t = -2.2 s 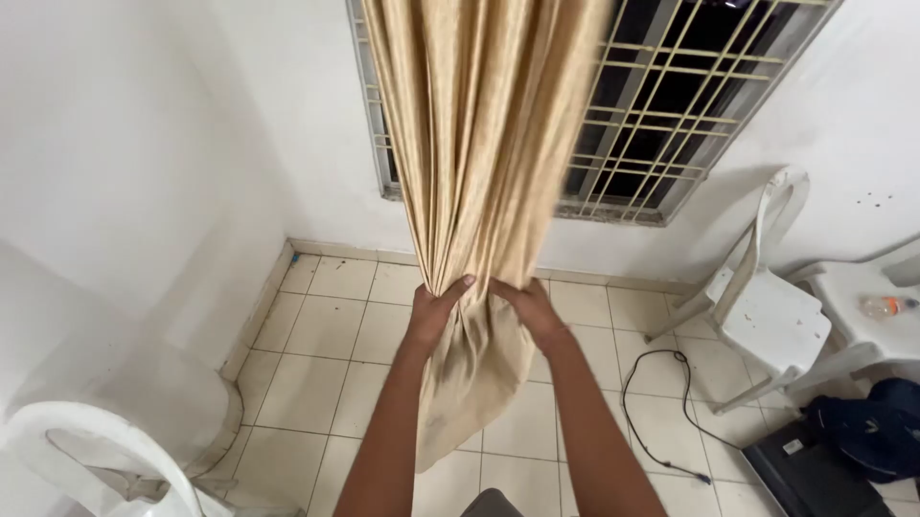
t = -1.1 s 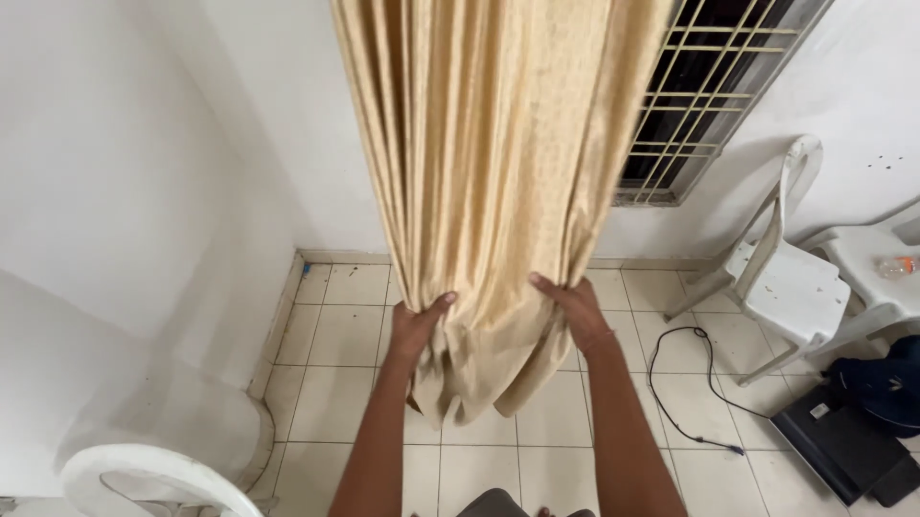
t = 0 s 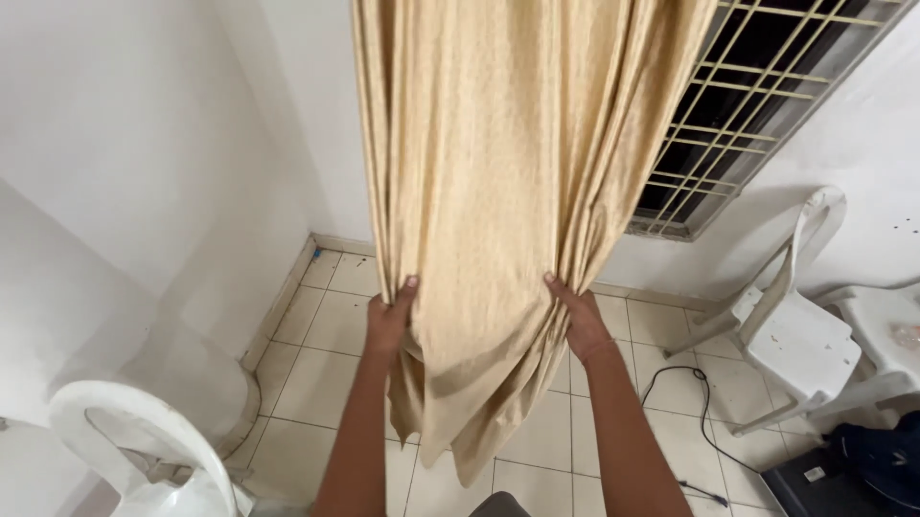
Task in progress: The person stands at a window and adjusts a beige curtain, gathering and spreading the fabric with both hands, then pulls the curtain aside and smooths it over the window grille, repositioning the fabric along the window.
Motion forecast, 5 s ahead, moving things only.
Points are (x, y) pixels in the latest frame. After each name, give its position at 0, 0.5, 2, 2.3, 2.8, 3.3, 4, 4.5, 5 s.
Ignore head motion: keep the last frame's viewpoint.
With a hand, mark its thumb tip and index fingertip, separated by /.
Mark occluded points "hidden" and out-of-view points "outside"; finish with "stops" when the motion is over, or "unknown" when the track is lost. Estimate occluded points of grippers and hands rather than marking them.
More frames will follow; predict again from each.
beige curtain: (503, 194) (496, 195) (495, 183) (526, 184) (505, 185) (526, 197) (490, 186) (497, 185) (478, 167)
left hand: (416, 280)/(408, 310) (423, 290)/(417, 316) (444, 291)/(453, 294) (477, 307)/(476, 312) (517, 321)/(511, 300) (516, 309)/(509, 299) (479, 307)/(474, 298) (445, 301)/(437, 299) (417, 294)/(411, 284)
right hand: (547, 278)/(550, 276) (546, 281)/(545, 275) (495, 276)/(504, 279) (542, 282)/(547, 294) (516, 284)/(513, 290) (556, 289)/(547, 282) (487, 296)/(488, 289) (541, 282)/(546, 286) (522, 280)/(524, 285)

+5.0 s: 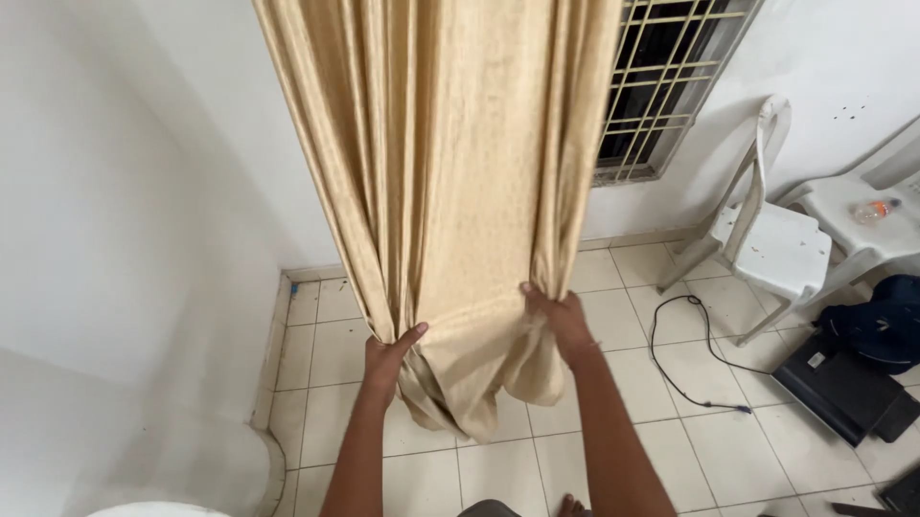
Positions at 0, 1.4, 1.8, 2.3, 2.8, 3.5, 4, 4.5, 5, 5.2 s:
beige curtain: (453, 187) (448, 190) (449, 190) (449, 184) (459, 190) (466, 178) (506, 174) (503, 189) (487, 205) (474, 209)
left hand: (424, 329)/(414, 319) (424, 322)/(416, 320) (419, 322)/(429, 349) (450, 314)/(457, 320) (447, 326)/(454, 353) (476, 329)/(479, 321) (534, 281)/(529, 273) (508, 286)/(495, 272) (499, 327)/(479, 302) (490, 324)/(475, 309)
right hand: (526, 289)/(527, 291) (516, 296)/(515, 285) (507, 311)/(501, 305) (473, 316)/(473, 297) (480, 322)/(478, 304) (464, 310)/(468, 295) (510, 322)/(507, 309) (532, 300)/(530, 298) (526, 315)/(522, 299) (510, 319)/(507, 309)

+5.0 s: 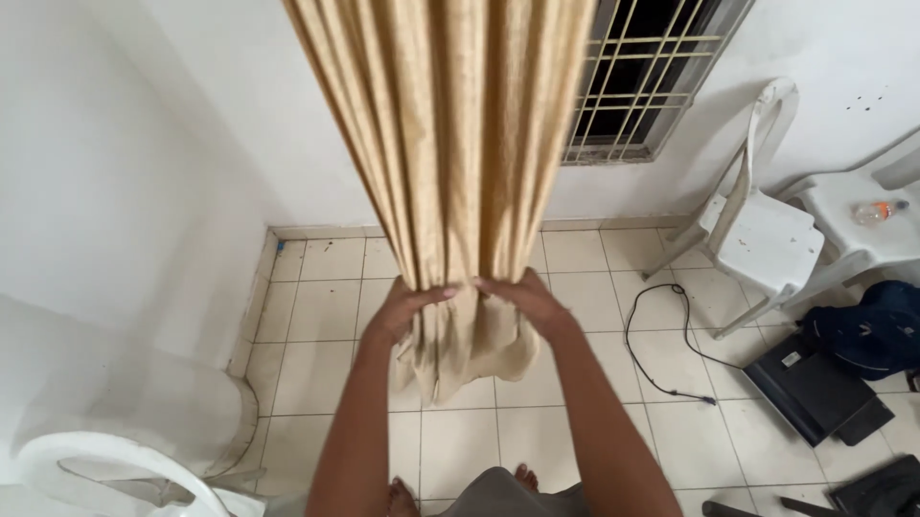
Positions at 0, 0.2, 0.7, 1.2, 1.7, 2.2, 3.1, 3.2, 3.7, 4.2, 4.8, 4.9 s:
beige curtain: (457, 165) (444, 168) (451, 172) (451, 175) (453, 173) (456, 176) (435, 162) (437, 161) (441, 170) (447, 171) (479, 173) (478, 172)
left hand: (455, 290)/(443, 264) (448, 286)/(441, 270) (444, 276)/(441, 266) (430, 272)/(423, 265) (412, 270)/(409, 262) (402, 277)/(405, 277) (426, 279)/(426, 278) (412, 280)/(412, 291) (422, 278)/(431, 292) (404, 280)/(416, 289) (444, 274)/(452, 276) (448, 276)/(458, 274)
right hand: (482, 280)/(486, 265) (466, 283)/(470, 273) (478, 280)/(492, 261) (475, 275)/(487, 261) (503, 265)/(515, 253) (516, 267)/(530, 263) (454, 270)/(455, 264) (471, 264)/(465, 264) (447, 278)/(451, 269) (491, 267)/(488, 264) (540, 263)/(536, 271) (535, 260)/(527, 269)

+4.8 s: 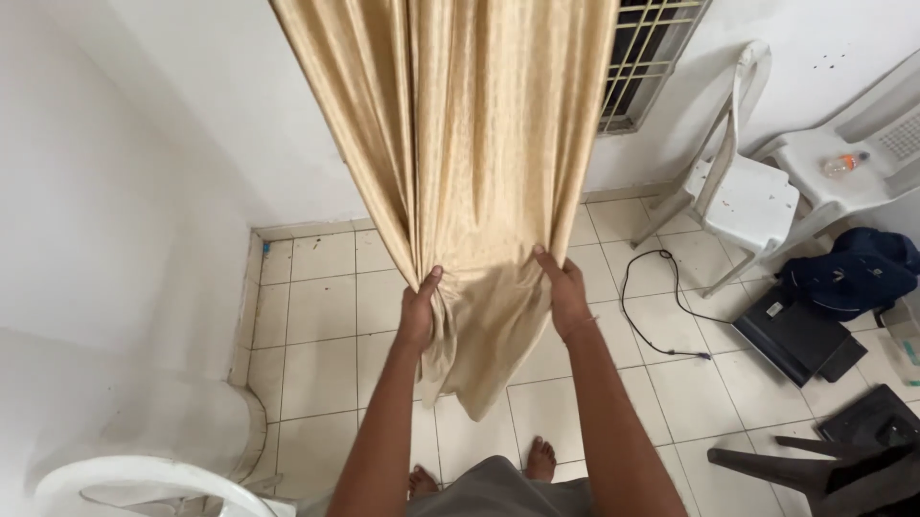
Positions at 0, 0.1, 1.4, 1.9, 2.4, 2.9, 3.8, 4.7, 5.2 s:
beige curtain: (463, 165) (461, 164) (417, 169) (428, 175) (417, 178) (391, 166) (430, 170) (429, 150) (428, 157)
left hand: (437, 270)/(444, 271) (441, 271)/(449, 269) (412, 286)/(406, 283) (398, 295)/(394, 300) (397, 300)/(388, 302) (400, 291)/(398, 289) (376, 286)/(381, 303) (401, 283)/(409, 301) (367, 314)/(373, 314)
right hand: (534, 250)/(527, 257) (528, 247)/(519, 256) (473, 270)/(466, 253) (500, 269)/(506, 254) (504, 253)/(503, 254) (431, 278)/(430, 270) (516, 257)/(508, 257) (476, 269)/(474, 256) (474, 255)/(480, 245)

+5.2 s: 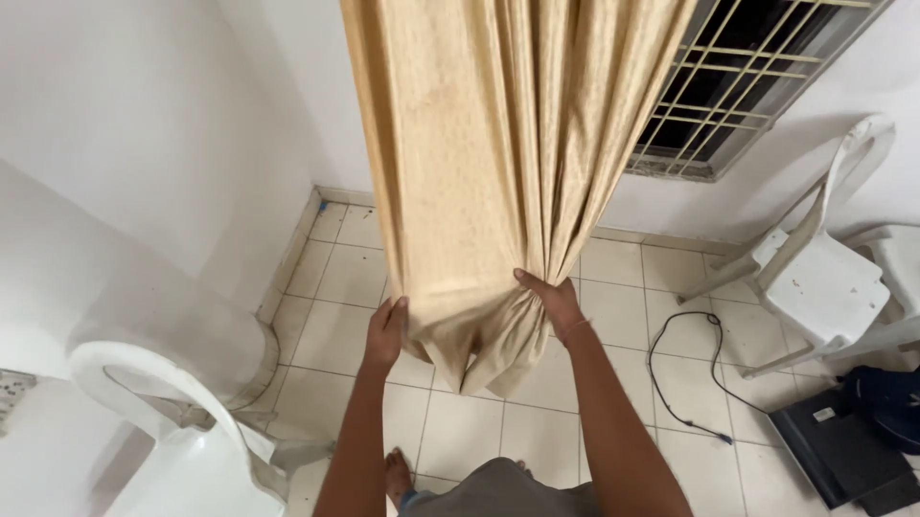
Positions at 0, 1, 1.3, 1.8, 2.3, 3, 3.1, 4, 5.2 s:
beige curtain: (496, 165) (477, 152) (478, 156) (484, 158) (461, 151) (466, 164) (461, 161) (409, 152) (462, 174)
left hand: (401, 303)/(407, 304) (453, 263)/(462, 265) (413, 253)/(419, 259) (427, 262)/(431, 270) (464, 276)/(460, 281) (471, 276)/(466, 265) (463, 275)/(454, 266) (417, 263)/(414, 262) (444, 286)/(443, 273)
right hand: (517, 273)/(527, 264) (470, 288)/(474, 278) (508, 284)/(512, 277) (535, 266)/(529, 261) (466, 279)/(471, 271) (468, 267)/(465, 270) (472, 269)/(470, 277) (527, 251)/(512, 250) (510, 263)/(499, 262)

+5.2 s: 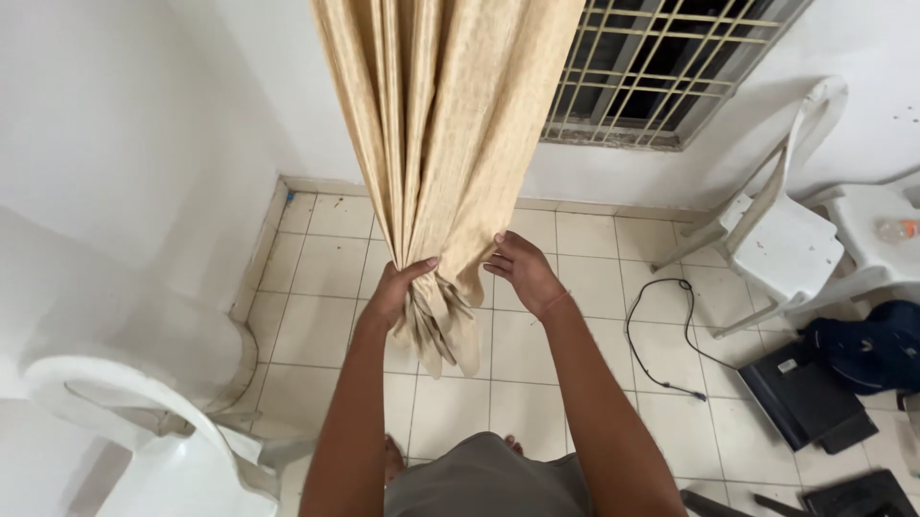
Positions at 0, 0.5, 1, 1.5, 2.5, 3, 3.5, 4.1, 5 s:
beige curtain: (446, 151) (436, 175) (425, 155) (431, 154) (461, 161) (429, 160) (442, 154) (433, 137) (411, 164)
left hand: (434, 263)/(430, 252) (413, 259)/(405, 251) (388, 250)/(382, 247) (420, 267)/(416, 252) (404, 266)/(401, 263) (411, 270)/(407, 265) (442, 275)/(435, 257) (434, 283)/(435, 265) (396, 274)/(401, 263)
right hand: (498, 236)/(487, 237) (497, 236)/(491, 224) (502, 240)/(501, 218) (459, 237)/(460, 241) (519, 244)/(517, 235) (466, 258)/(466, 236) (420, 256)/(436, 242) (419, 246)/(428, 236) (422, 240)/(428, 235)

